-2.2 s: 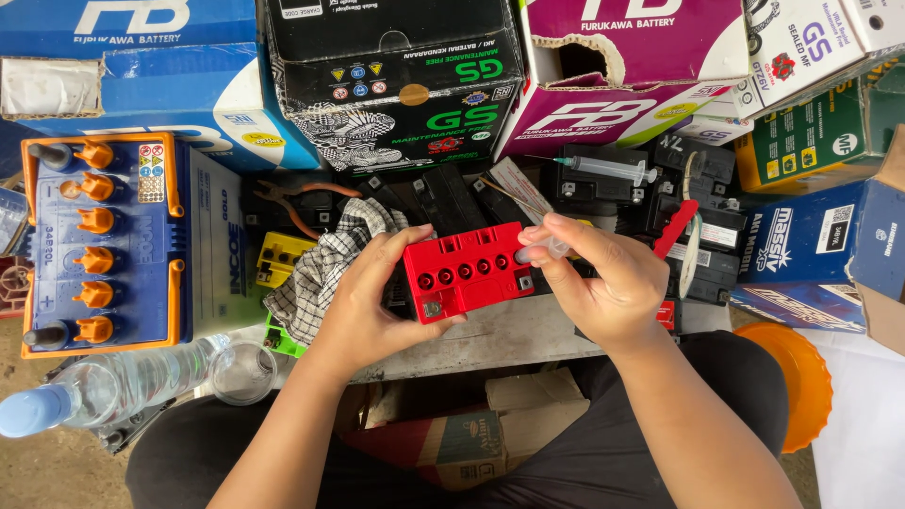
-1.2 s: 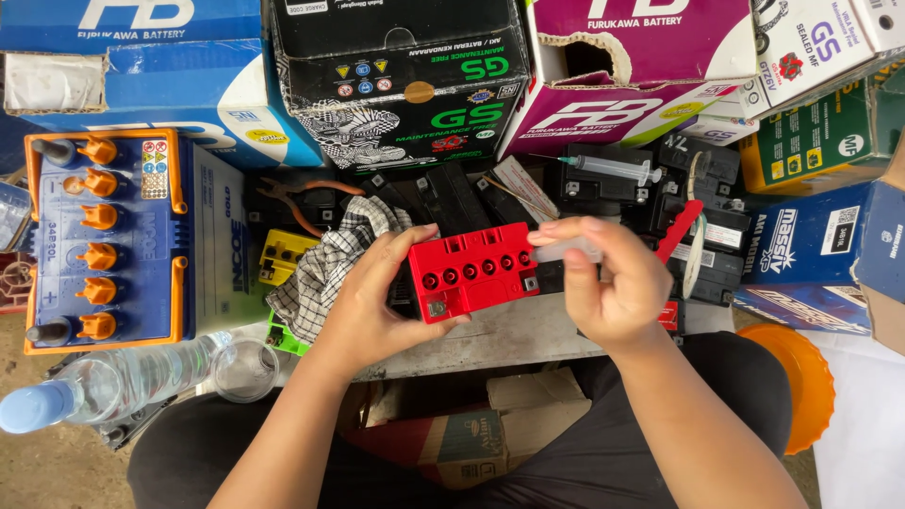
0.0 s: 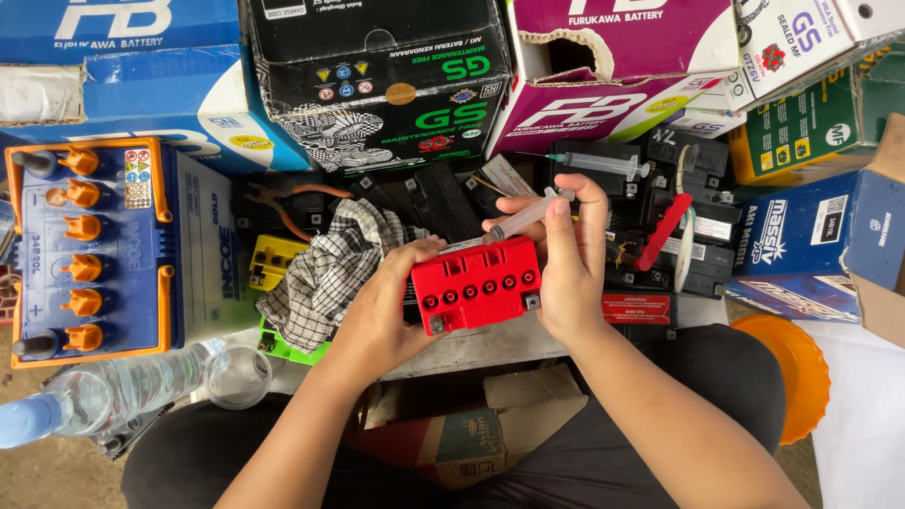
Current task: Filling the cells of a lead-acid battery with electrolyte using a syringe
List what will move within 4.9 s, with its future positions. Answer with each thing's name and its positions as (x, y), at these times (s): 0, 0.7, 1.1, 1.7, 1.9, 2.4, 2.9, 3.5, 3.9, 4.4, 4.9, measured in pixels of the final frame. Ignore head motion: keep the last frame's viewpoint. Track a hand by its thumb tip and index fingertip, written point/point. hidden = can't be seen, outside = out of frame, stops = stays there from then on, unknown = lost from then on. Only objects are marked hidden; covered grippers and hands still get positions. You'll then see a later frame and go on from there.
clear needleless syringe: (529, 215) (519, 212) (508, 211) (506, 214) (505, 214) (502, 213) (551, 189) (716, 180) (812, 197) (823, 342) (870, 407)
left hand: (460, 320)/(433, 252) (461, 318)/(423, 235) (462, 318)/(423, 232) (461, 318)/(424, 233) (461, 317)/(424, 234) (460, 318)/(423, 235) (461, 318)/(418, 226) (449, 321)/(416, 235) (428, 332)/(396, 291) outside (830, 440)/(882, 421)
right hand: (563, 209)/(560, 182) (549, 202)/(544, 171) (540, 203)/(534, 174) (534, 206)/(533, 173) (533, 205)/(534, 175) (530, 203)/(525, 186) (579, 191)/(581, 168) (709, 185)/(715, 166) (786, 199)/(808, 188) (805, 338)/(810, 341) (828, 412)/outside

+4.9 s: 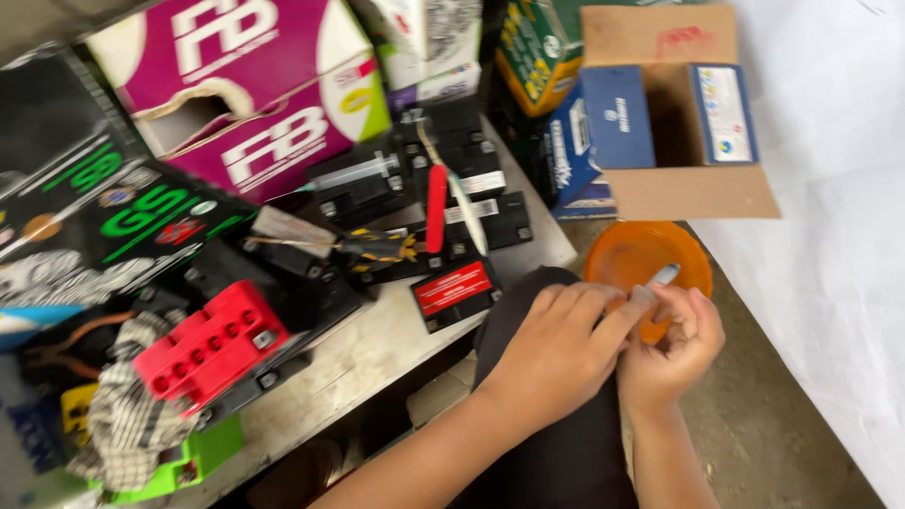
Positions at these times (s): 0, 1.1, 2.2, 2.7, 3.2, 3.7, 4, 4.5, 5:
clear needleless syringe: (658, 281) (640, 294) hidden (642, 282) (643, 280) (643, 281) (643, 281) hidden hidden
left hand: (619, 334)/(643, 298) (617, 327)/(621, 324) (619, 320)/(620, 306) (615, 312)/(619, 308) (623, 308)/(623, 304) (626, 310)/(624, 304) (623, 311)/(623, 310) (623, 310)/(622, 315) (617, 310)/(615, 324)
right hand: (637, 299)/(693, 296) (623, 321)/(650, 284) (631, 302)/(629, 284) (638, 298)/(637, 281) (649, 299)/(635, 286) stops

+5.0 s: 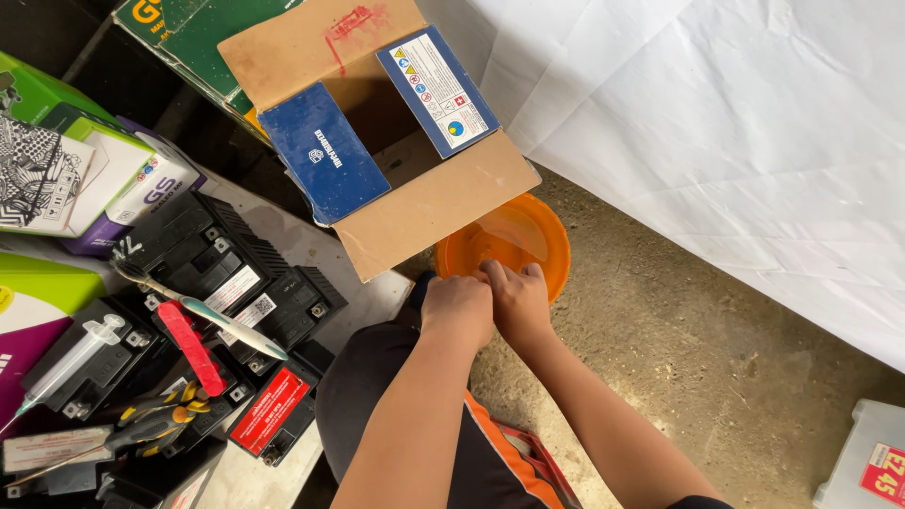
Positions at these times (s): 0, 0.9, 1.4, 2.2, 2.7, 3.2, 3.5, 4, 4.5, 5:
clear needleless syringe: hidden hidden (520, 269) (421, 348) outside outside outside outside outside outside
left hand: (467, 316)/(477, 325) (474, 315)/(477, 327) (480, 308)/(492, 271) outside/(277, 461) outside outside outside outside outside outside
right hand: (507, 276)/(485, 273) (496, 277)/(486, 280) (514, 270)/(515, 266) (422, 356)/(438, 295) outside/(163, 409) outside outside outside outside outside

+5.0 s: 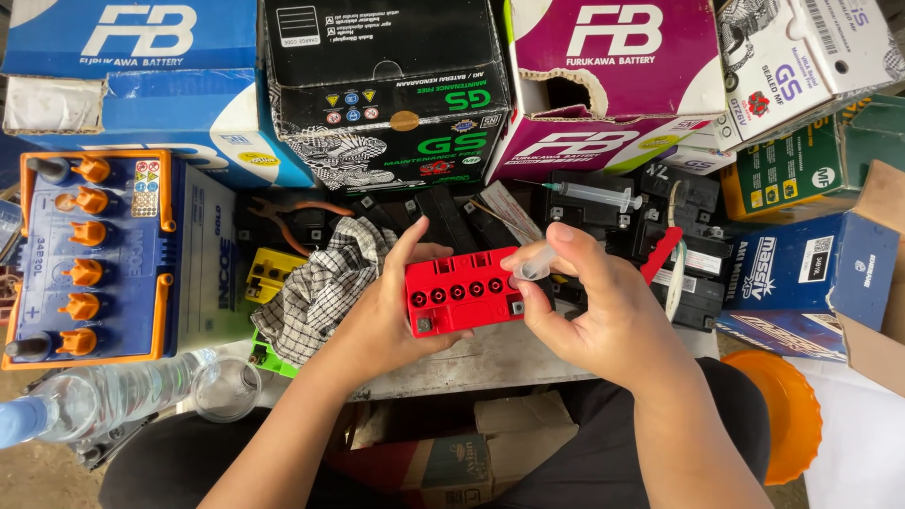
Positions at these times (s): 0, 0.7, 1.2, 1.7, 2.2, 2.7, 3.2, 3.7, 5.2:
clear needleless syringe: (534, 264) (541, 264) (562, 255) (572, 250) (573, 254) (574, 250) (573, 253) stops
left hand: (460, 342)/(420, 220) (465, 340)/(435, 236) (457, 337)/(430, 232) stops
right hand: (528, 287)/(549, 232) (527, 285)/(562, 227) (542, 279)/(612, 213) (549, 270)/(627, 201) (550, 272)/(626, 211) (542, 259)/(624, 205) (548, 263)/(627, 210) (545, 264)/(628, 216) (547, 263)/(606, 218)

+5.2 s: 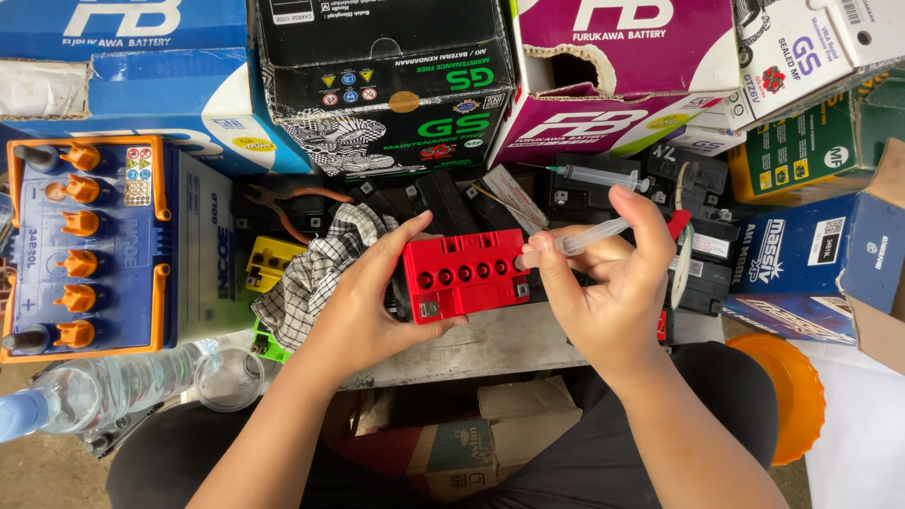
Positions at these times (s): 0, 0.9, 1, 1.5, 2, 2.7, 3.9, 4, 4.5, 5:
clear needleless syringe: (573, 243) (567, 243) (567, 243) (565, 245) (565, 246) (563, 249) (561, 255) stops
right hand: (549, 248)/(609, 200) (544, 245)/(594, 205) (545, 246)/(594, 207) (545, 246)/(591, 211) (542, 239)/(595, 197) (544, 243)/(577, 204) (541, 247)/(572, 205) stops

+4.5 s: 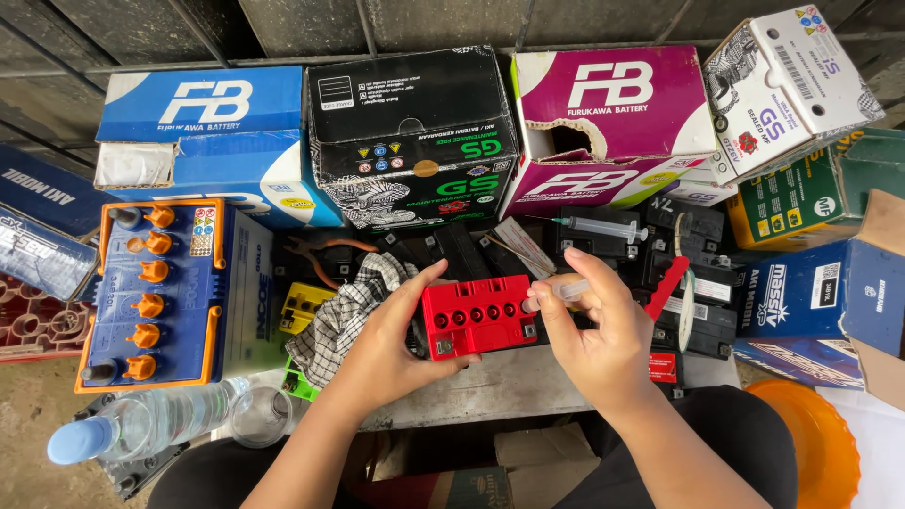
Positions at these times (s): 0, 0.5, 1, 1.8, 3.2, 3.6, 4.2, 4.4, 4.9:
clear needleless syringe: (563, 293) (561, 293) (557, 295) (556, 294) (552, 294) (551, 294) (557, 297) (554, 298) (543, 305)
left hand: (466, 365)/(444, 260) (468, 364)/(443, 260) (467, 364)/(442, 258) (467, 363)/(443, 259) (468, 363)/(443, 261) (467, 363)/(442, 261) (478, 368)/(452, 271) (477, 367)/(451, 272) (477, 368)/(449, 286)
right hand: (542, 287)/(567, 250) (542, 289)/(566, 250) (542, 287)/(556, 257) (543, 284)/(553, 257) (538, 284)/(541, 262) (538, 284)/(538, 263) (541, 295)/(545, 260) (541, 299)/(547, 261) (527, 310)/(530, 281)

